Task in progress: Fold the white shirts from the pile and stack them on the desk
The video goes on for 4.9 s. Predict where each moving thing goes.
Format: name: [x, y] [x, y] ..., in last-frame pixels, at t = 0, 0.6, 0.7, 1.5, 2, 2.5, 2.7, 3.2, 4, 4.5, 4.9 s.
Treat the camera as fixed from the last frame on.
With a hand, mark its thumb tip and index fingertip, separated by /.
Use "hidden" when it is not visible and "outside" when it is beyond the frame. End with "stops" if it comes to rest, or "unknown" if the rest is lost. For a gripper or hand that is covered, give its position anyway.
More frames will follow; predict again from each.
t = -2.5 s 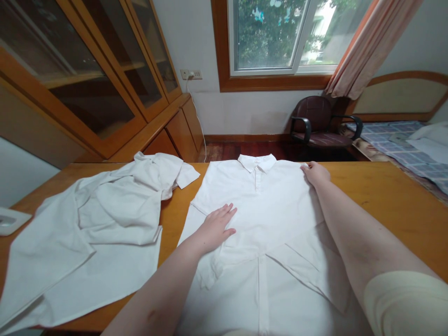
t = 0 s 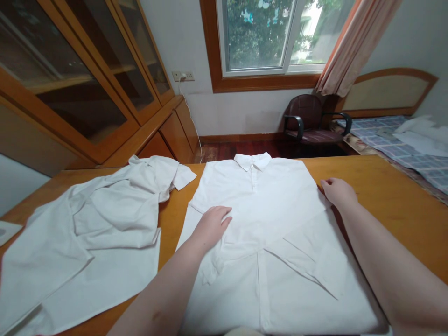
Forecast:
left hand: [230, 217]/[232, 211] [221, 213]/[220, 218] [221, 215]/[218, 220] [226, 225]/[221, 213] [241, 228]/[243, 208] unknown
right hand: [320, 182]/[322, 185] [320, 191]/[324, 199] [319, 191]/[324, 199] [319, 188]/[324, 188] [287, 203]/[286, 188] [296, 192]/[307, 180] [298, 191]/[310, 180] [303, 189]/[309, 180] [298, 172]/[303, 168] [296, 163]/[297, 162] [297, 187]/[297, 186]

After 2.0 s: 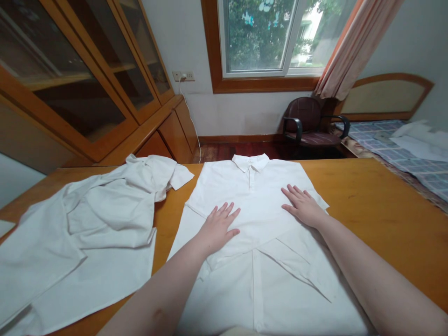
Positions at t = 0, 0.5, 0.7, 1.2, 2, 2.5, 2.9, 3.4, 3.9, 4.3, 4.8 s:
right hand: [284, 204]/[283, 189] [293, 194]/[304, 182] [295, 193]/[307, 182] [299, 191]/[306, 182] [295, 174]/[300, 170] [293, 165]/[294, 163] [293, 189]/[294, 188] [279, 195]/[274, 190] [275, 180]/[271, 176] [282, 173]/[277, 171] [302, 167]/[297, 165]

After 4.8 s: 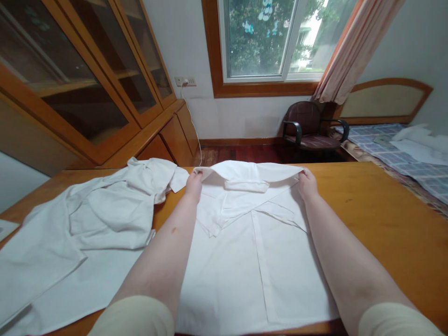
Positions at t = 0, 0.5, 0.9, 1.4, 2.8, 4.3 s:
left hand: [202, 171]/[204, 168] [191, 192]/[195, 184] [192, 188]/[197, 190] [197, 191]/[197, 187] [196, 199]/[194, 203] [193, 199]/[194, 185]
right hand: [299, 171]/[294, 169] [311, 174]/[308, 175] [306, 182]/[306, 182] [313, 177]/[307, 179] [311, 187]/[312, 192] [308, 190]/[306, 187]

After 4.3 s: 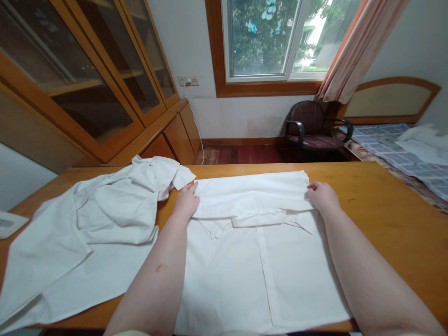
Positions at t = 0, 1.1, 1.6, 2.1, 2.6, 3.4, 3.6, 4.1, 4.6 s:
left hand: [195, 197]/[196, 183] [241, 230]/[241, 222] [237, 210]/[239, 210] [239, 215]/[238, 217] [239, 226]/[241, 223] [260, 255]/[268, 240] [266, 258]/[277, 237] [265, 264]/[278, 245] [222, 204]/[214, 189]
right hand: [311, 189]/[308, 187] [275, 223]/[274, 218] [276, 210]/[274, 212] [280, 212]/[279, 215] [280, 218]/[282, 220] [310, 192]/[317, 196] [310, 189]/[315, 194] [311, 189]/[315, 194] [284, 197]/[284, 184]

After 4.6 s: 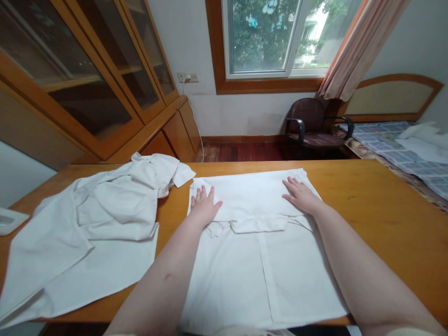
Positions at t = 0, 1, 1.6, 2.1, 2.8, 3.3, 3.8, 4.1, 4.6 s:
left hand: [222, 201]/[214, 187] [215, 187]/[208, 183] [214, 186]/[201, 177] stops
right hand: [284, 194]/[284, 181] [280, 184]/[290, 178] [296, 176]/[304, 171] [308, 170]/[308, 176] [299, 174]/[304, 173] [303, 171]/[306, 177] [306, 173]/[306, 172] [302, 171]/[299, 167] [311, 174]/[310, 174]

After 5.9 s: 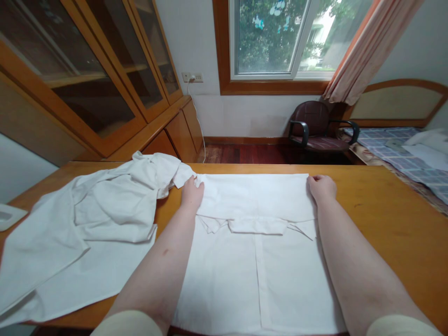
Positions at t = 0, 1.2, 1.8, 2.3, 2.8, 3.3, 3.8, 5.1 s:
white collared button-up shirt: [258, 248] [256, 245] [256, 245] [256, 246] [258, 246] [258, 248] [257, 248] [258, 234]
left hand: [201, 183]/[194, 175] [219, 182]/[207, 172] [221, 181]/[218, 172] [246, 193]/[238, 183] [219, 193]/[211, 181] [204, 189]/[195, 179] [201, 186]/[188, 174] [205, 179]/[203, 177]
right hand: [309, 177]/[310, 180] [282, 180]/[291, 171] [273, 184]/[278, 174] [258, 192]/[265, 182] [287, 191]/[297, 181] [300, 187]/[312, 180] [307, 185]/[317, 178] [306, 181]/[309, 179]

